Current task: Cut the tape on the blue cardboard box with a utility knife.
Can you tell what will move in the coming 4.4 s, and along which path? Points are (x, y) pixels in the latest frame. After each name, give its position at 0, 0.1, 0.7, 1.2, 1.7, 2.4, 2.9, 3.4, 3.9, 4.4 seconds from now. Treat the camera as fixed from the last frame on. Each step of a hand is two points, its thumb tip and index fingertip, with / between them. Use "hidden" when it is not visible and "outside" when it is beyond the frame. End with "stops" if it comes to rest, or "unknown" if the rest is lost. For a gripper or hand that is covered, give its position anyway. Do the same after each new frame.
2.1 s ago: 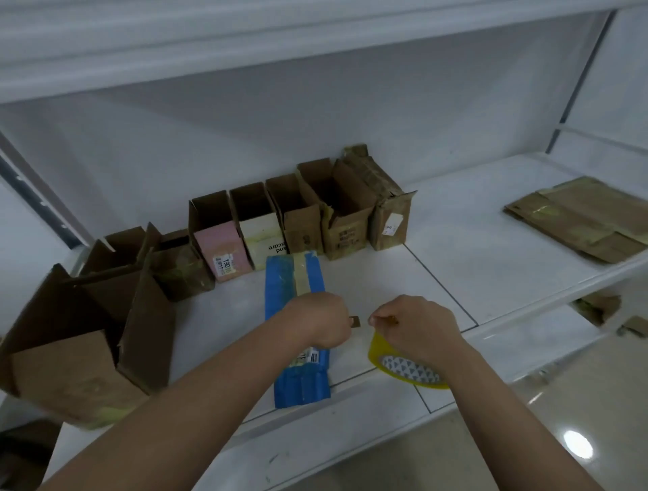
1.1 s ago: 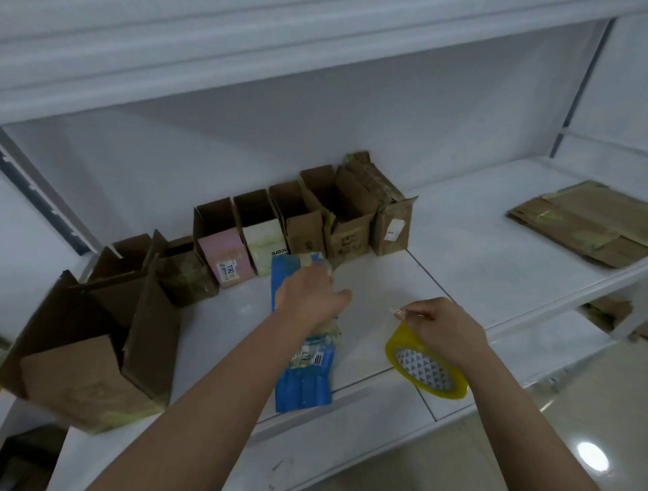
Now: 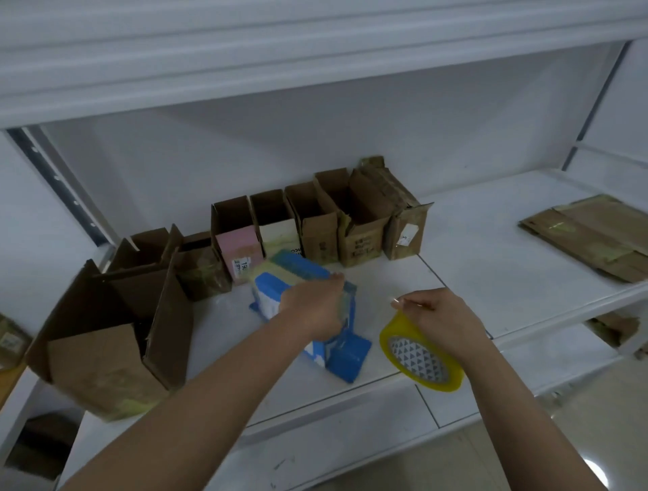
yellow tape roll: (420, 353) (419, 350) (393, 336) (372, 313) (413, 328) (385, 345) (385, 348) (387, 348) (423, 339) (426, 342)
yellow utility knife: hidden hidden (333, 280) (297, 261) (244, 302) (268, 333) (271, 342) (302, 332) (334, 321) (367, 310)
left hand: (335, 310)/(339, 269) (322, 322)/(344, 280) (375, 282)/(355, 295) (329, 262)/(315, 281) (266, 297)/(262, 317) (276, 329)/(280, 355) (282, 330)/(288, 360) (342, 272)/(343, 305) (333, 279)/(330, 308) (367, 306)/(345, 325)
right hand: (396, 296)/(390, 302) (392, 291)/(388, 300) (365, 283)/(353, 283) (372, 262)/(363, 259) (365, 293)/(386, 301) (340, 312)/(359, 319) (342, 310)/(361, 317) (345, 308)/(361, 318) (375, 312)/(383, 301) (386, 301)/(383, 312)

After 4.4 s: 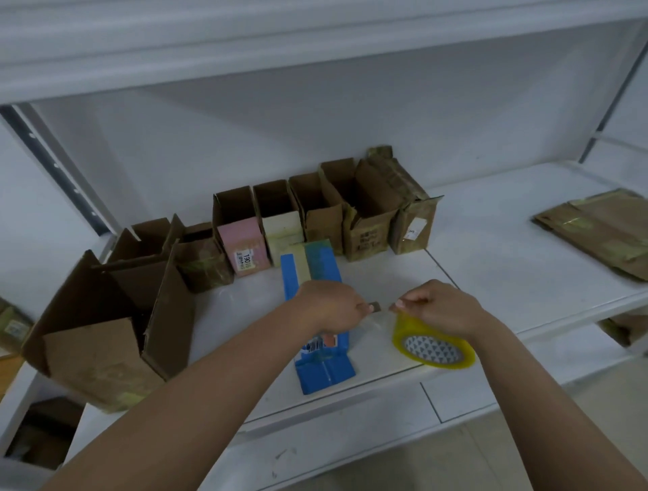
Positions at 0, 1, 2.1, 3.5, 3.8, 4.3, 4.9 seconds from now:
yellow tape roll: (432, 342) (440, 351) (416, 333) (382, 299) (381, 297) (399, 315) (421, 323)
yellow utility knife: (372, 308) (342, 275) (361, 278) (301, 317) (287, 317) (216, 337) (202, 363)
left hand: (372, 303)/(348, 323) (352, 285)/(331, 296) (380, 283)/(369, 288) (344, 299)/(345, 294) (337, 294)/(338, 289) (241, 332)/(245, 337) (278, 309)/(272, 285)
right hand: (392, 298)/(389, 310) (418, 297)/(408, 305) (399, 270)/(388, 289) (375, 272)/(374, 247) (380, 270)/(377, 251) (397, 291)/(397, 278) (320, 288)/(325, 261)

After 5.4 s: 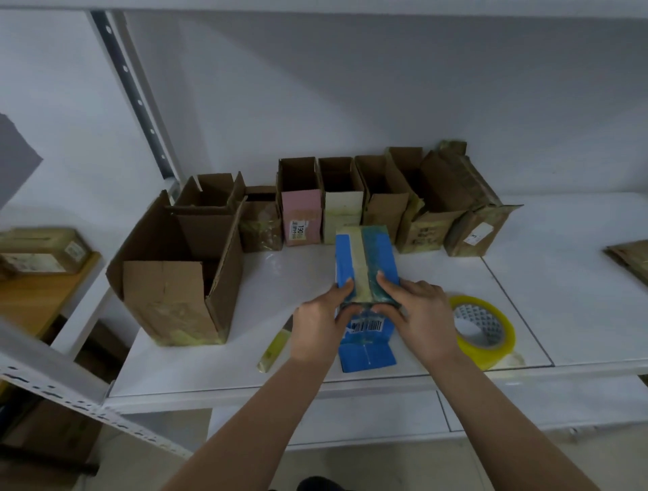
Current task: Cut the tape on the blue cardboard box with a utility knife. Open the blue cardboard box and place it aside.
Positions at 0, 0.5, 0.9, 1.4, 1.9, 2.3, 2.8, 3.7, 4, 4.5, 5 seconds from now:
blue cardboard box: (366, 292) (367, 294) (364, 295) (364, 295) (367, 295) (366, 294) (366, 294) (360, 290) (358, 288) (385, 250) (375, 283)
left hand: (357, 308)/(349, 282) (337, 314)/(337, 327) (325, 320)/(335, 319) (349, 321)/(335, 315) (371, 290)/(372, 256) (365, 294)/(370, 257) (368, 291)/(372, 257) (404, 258)/(344, 225) (382, 270)/(365, 219) (354, 264)/(388, 219) (357, 252)/(351, 241)
right hand: (373, 303)/(379, 276) (372, 306)/(381, 274) (371, 308)/(379, 274) (372, 312)/(379, 277) (379, 304)/(380, 271) (395, 313)/(409, 329) (411, 308)/(410, 306) (401, 309)/(382, 294) (423, 283)/(421, 248) (396, 276)/(412, 191) (367, 268)/(402, 244)

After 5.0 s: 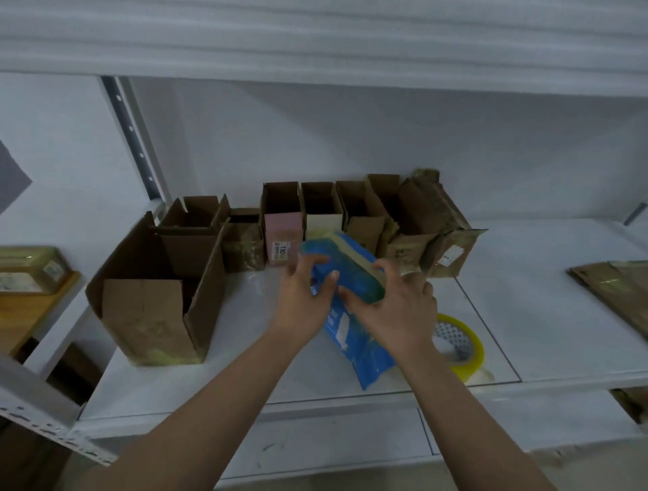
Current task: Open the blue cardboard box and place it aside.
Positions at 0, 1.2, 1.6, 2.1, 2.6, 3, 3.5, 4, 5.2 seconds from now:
blue cardboard box: (349, 302) (332, 312) (333, 315) (337, 313) (338, 310) (336, 311) (339, 312) (340, 311) (349, 293)
left hand: (332, 271)/(327, 261) (307, 326)/(306, 335) (290, 331)/(294, 321) (323, 331)/(305, 327) (338, 320)/(343, 283) (336, 318)/(341, 282) (339, 321)/(345, 284) (340, 321)/(345, 285) (311, 279)/(307, 264)
right hand: (341, 287)/(374, 265) (341, 322)/(349, 284) (342, 323)/(349, 285) (343, 323)/(348, 284) (352, 323)/(375, 297) (354, 318)/(368, 348) (360, 336)/(374, 338) (351, 323)/(378, 335) (386, 301)/(378, 309)

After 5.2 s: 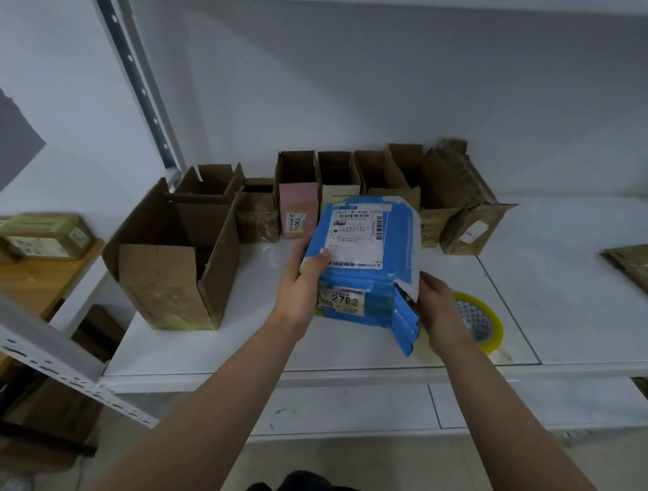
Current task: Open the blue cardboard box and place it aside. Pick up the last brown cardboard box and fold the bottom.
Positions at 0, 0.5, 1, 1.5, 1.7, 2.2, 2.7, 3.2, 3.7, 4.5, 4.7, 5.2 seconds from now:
blue cardboard box: (364, 263) (369, 270) (352, 270) (353, 269) (350, 268) (318, 253) (260, 258) (252, 252) stops
yellow utility knife: hidden hidden hidden (277, 315) (283, 323) (196, 211) (165, 232) (150, 212) (252, 212) outside outside outside
left hand: (325, 250)/(322, 234) (372, 272)/(346, 254) (303, 266)/(311, 285) (278, 318)/(257, 310) (270, 323)/(259, 311) (223, 217)/(208, 208) (218, 238)/(202, 247) (207, 217)/(198, 227) (292, 224)/(290, 228) (599, 270)/(590, 283) outside outside
right hand: (402, 276)/(393, 284) (400, 259)/(395, 275) (389, 267)/(393, 285) (367, 269)/(375, 271) (359, 266)/(370, 267) (330, 263)/(328, 274) (259, 261)/(261, 269) (259, 247)/(286, 247) (313, 280)/(316, 288) outside outside outside

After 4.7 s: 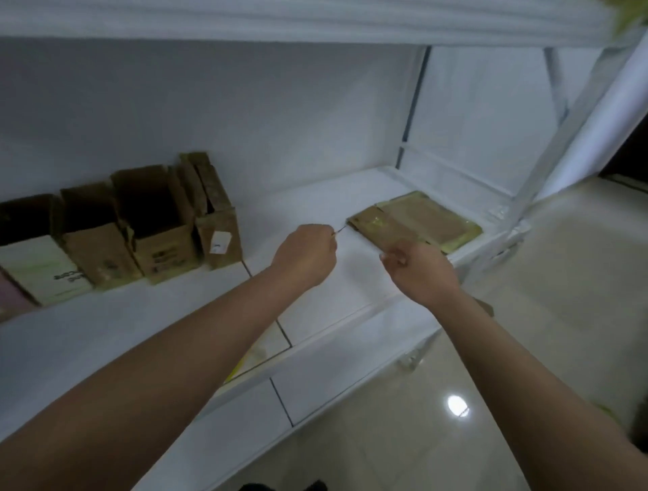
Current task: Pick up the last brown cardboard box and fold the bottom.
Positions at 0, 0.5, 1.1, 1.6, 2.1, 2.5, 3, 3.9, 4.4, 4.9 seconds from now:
yellow utility knife: (337, 231) (394, 221) (391, 230) (371, 231) (352, 217) (301, 211) (206, 230) outside outside outside
brown cardboard box with yellowish tape and printed numbers: (417, 224) (417, 224) (409, 235) (406, 230) (379, 228) (364, 246) (309, 256) (151, 242) (174, 308) (191, 298)
left hand: (326, 236)/(329, 246) (395, 220)/(384, 229) (390, 233)/(383, 239) (382, 230)/(373, 251) (371, 217)/(366, 221) (327, 213)/(326, 220) (236, 227)/(238, 228) outside outside outside
right hand: (384, 252)/(391, 266) (439, 239)/(440, 242) (411, 264)/(432, 239) (417, 246)/(422, 254) (386, 241)/(399, 247) (422, 227)/(438, 232) (380, 243)/(388, 253) (154, 264)/(166, 260) (147, 299)/(142, 310) (169, 305)/(154, 300)

